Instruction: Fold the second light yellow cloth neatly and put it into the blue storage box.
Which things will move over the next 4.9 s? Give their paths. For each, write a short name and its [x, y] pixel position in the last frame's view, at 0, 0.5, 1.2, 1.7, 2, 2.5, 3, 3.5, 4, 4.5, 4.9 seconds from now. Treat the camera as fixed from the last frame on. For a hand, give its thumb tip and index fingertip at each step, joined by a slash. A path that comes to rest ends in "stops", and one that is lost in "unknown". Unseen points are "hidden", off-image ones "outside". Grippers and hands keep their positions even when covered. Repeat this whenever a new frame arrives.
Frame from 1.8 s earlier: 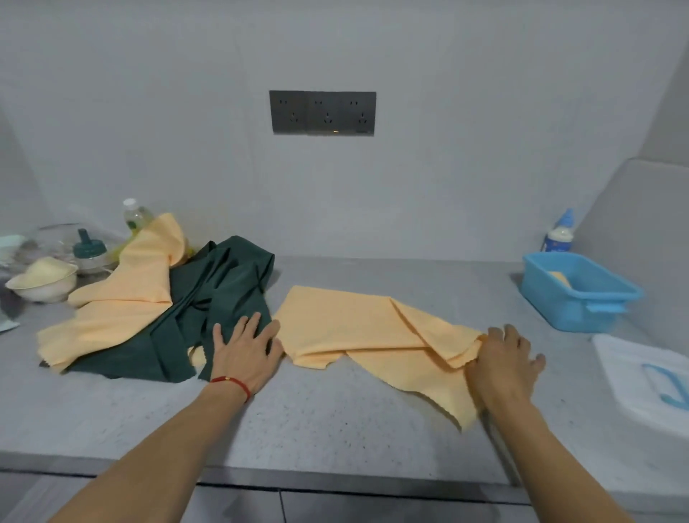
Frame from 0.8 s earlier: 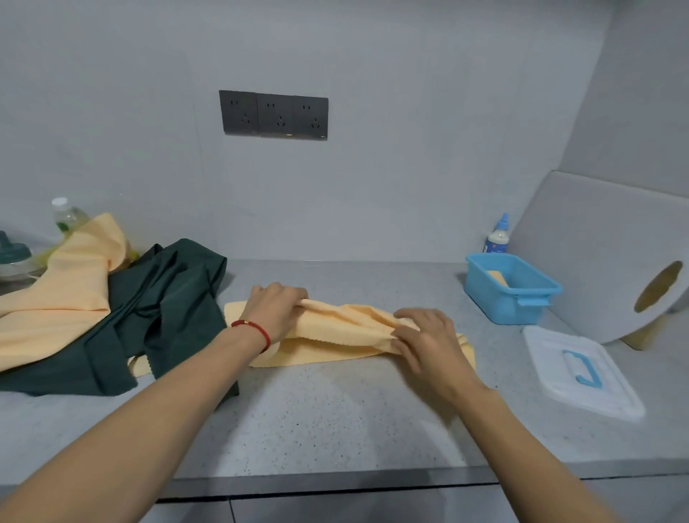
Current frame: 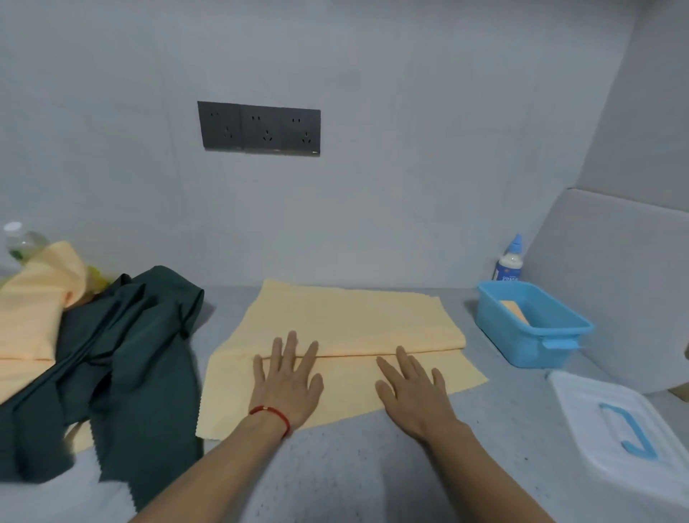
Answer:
light yellow cloth: [339, 350] [361, 425] [347, 478] [352, 398] [363, 375] [362, 369] [361, 379] [361, 379] [361, 379] [360, 392] [364, 391]
left hand: [317, 372]/[313, 339] [314, 440]/[309, 385] outside/[326, 491] [218, 389]/[205, 390] [244, 366]/[219, 376] [243, 356]/[228, 373] [277, 347]/[256, 337] [309, 370]/[308, 344] [270, 387]/[264, 358] [274, 327]/[280, 314] [266, 328]/[276, 322]
right hand: [381, 380]/[381, 356] [403, 471]/[418, 441] outside [498, 409]/[487, 404] [487, 380]/[492, 384] [489, 387]/[494, 379] [450, 365]/[459, 349] [431, 382]/[443, 358] [467, 404]/[474, 379] [450, 335]/[442, 326] [459, 337]/[448, 329]

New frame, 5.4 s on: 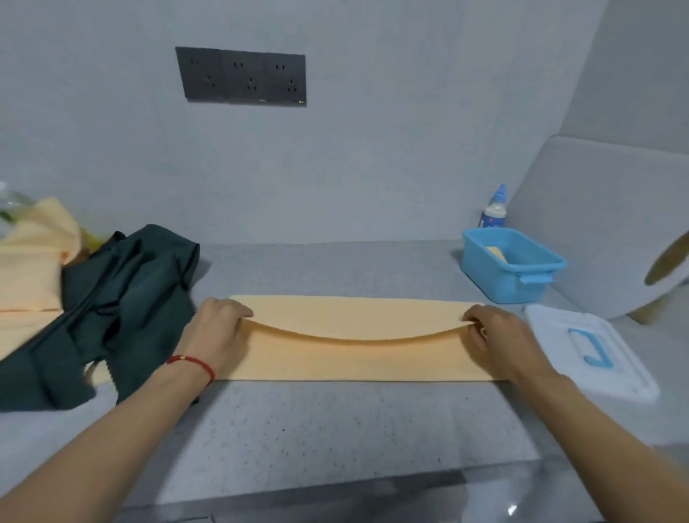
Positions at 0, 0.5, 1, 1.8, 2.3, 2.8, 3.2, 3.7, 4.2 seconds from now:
light yellow cloth: [357, 338] [360, 349] [363, 347] [355, 345] [355, 345] [355, 345] [355, 345] [355, 345] [355, 371]
left hand: [226, 324]/[247, 314] [216, 377]/[234, 357] [230, 367]/[238, 347] [328, 331]/[323, 306] [266, 325]/[263, 301] [262, 324]/[259, 300] [267, 326]/[264, 303] [267, 329]/[262, 305] [244, 354]/[234, 337]
right hand: [477, 329]/[466, 322] [487, 370]/[477, 359] [488, 373]/[475, 362] [401, 330]/[411, 305] [401, 310]/[408, 280] [388, 323]/[398, 302] [403, 315]/[410, 287] [313, 384]/[312, 311] [323, 420]/[306, 330]

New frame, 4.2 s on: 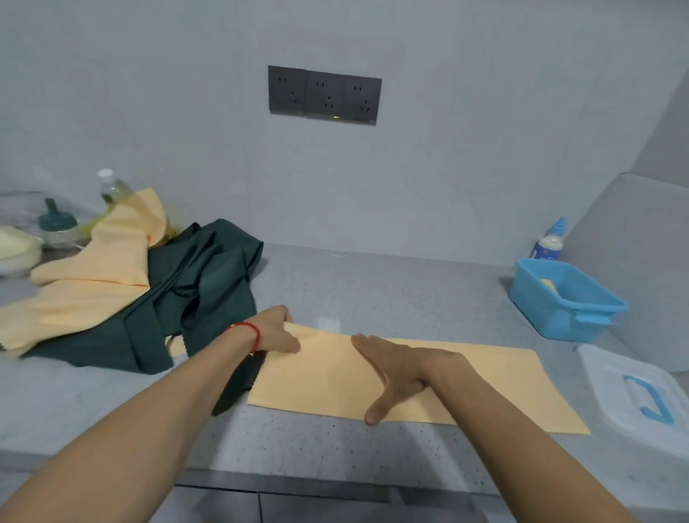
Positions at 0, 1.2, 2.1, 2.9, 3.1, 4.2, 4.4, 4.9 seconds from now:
light yellow cloth: [404, 380] [440, 385] [447, 383] [457, 379] [449, 387] [395, 395] [392, 395] [386, 397]
left hand: [298, 348]/[289, 330] [409, 378]/[408, 359] [440, 417]/[424, 362] [454, 419]/[427, 357] [441, 376]/[427, 355] [336, 358]/[337, 346] [333, 358]/[334, 346] [390, 376]/[377, 346]
right hand: [369, 421]/[355, 334] [421, 374]/[426, 366] [501, 355]/[484, 338] [504, 326]/[508, 334] [465, 316]/[477, 325] [420, 350]/[436, 369] [425, 356]/[435, 371] [394, 374]/[397, 342]

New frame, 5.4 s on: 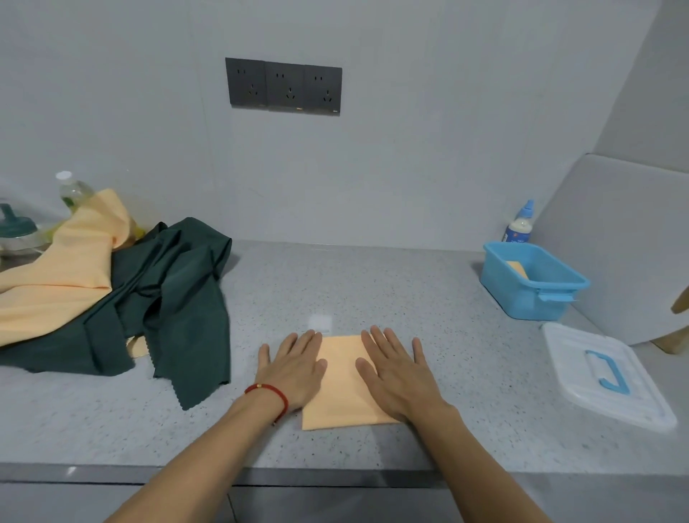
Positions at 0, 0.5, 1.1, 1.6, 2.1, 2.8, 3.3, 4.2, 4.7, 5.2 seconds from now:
light yellow cloth: [347, 383] [353, 365] [357, 356] [349, 362] [353, 367] [354, 370] [356, 371] [419, 336] [544, 254] [529, 269]
left hand: [321, 357]/[319, 329] [317, 340]/[322, 312] [321, 356]/[321, 329] [312, 350]/[311, 340] [305, 347]/[312, 354] [341, 367]/[346, 334] [340, 368]/[344, 334] [386, 312]/[383, 283] [510, 233]/[520, 223] [500, 256]/[513, 259]
right hand: [361, 357]/[367, 327] [378, 348]/[411, 311] [396, 342]/[383, 346] [394, 346]/[388, 340] [405, 352]/[390, 358] [379, 373]/[373, 343] [372, 375]/[380, 340] [450, 358]/[466, 321] [551, 271]/[555, 268] [531, 280]/[531, 292]

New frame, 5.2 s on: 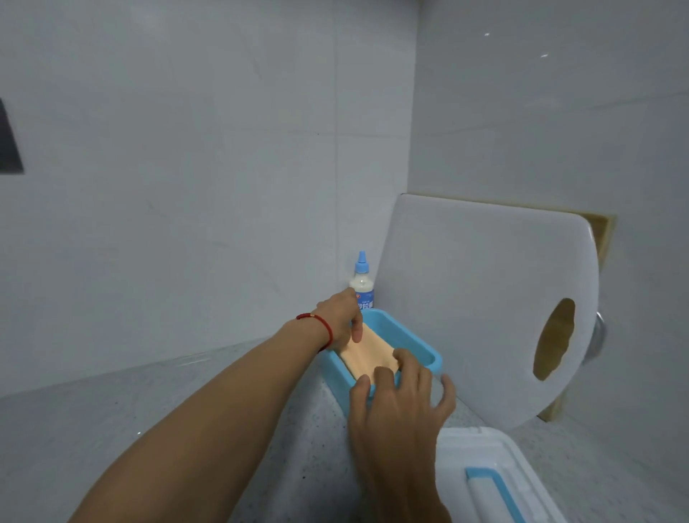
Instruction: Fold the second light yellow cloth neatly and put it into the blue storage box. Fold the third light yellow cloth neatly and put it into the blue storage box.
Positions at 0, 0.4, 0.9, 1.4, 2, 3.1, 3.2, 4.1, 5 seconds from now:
left hand: [338, 336]/[354, 336] [353, 338]/[352, 343] [205, 427]/[234, 411] outside unknown
right hand: [367, 382]/[373, 397] [373, 382]/[383, 406] [229, 522]/[227, 454] outside outside outside outside outside outside

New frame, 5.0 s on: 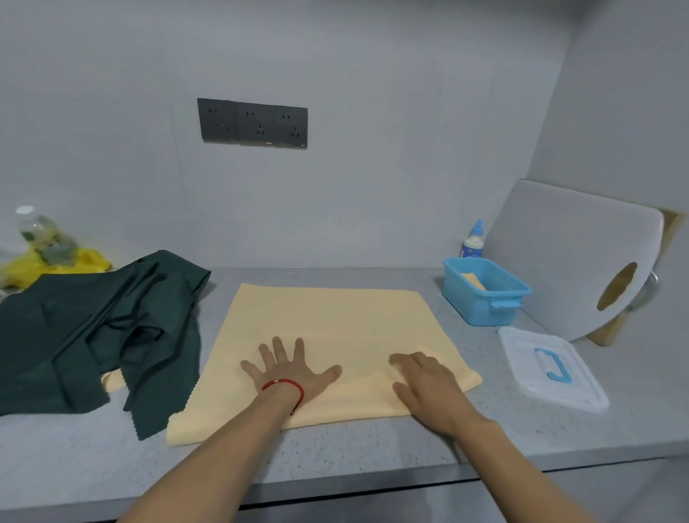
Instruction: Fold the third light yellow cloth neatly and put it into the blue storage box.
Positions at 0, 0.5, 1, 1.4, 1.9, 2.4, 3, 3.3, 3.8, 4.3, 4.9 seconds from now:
light yellow cloth: [328, 356] [333, 357] [334, 336] [334, 339] [340, 342] [338, 343] [339, 345] [339, 345] [339, 345] [341, 364] [345, 352]
left hand: [339, 366]/[295, 338] [342, 397]/[327, 381] [259, 336]/[245, 328] [243, 355]/[240, 328] [229, 348]/[225, 328] [220, 347]/[220, 330] [340, 353]/[339, 333] [271, 349]/[267, 326] [256, 353]/[256, 332] [257, 307]/[265, 295] [236, 306]/[243, 308]
right hand: [398, 379]/[392, 355] [417, 366]/[432, 370] [424, 324]/[425, 322] [443, 334]/[448, 340] [445, 337]/[459, 348] [447, 342]/[459, 337] [345, 352]/[348, 330] [417, 353]/[428, 332] [429, 349]/[435, 340] [417, 307]/[408, 297] [438, 313]/[440, 308]

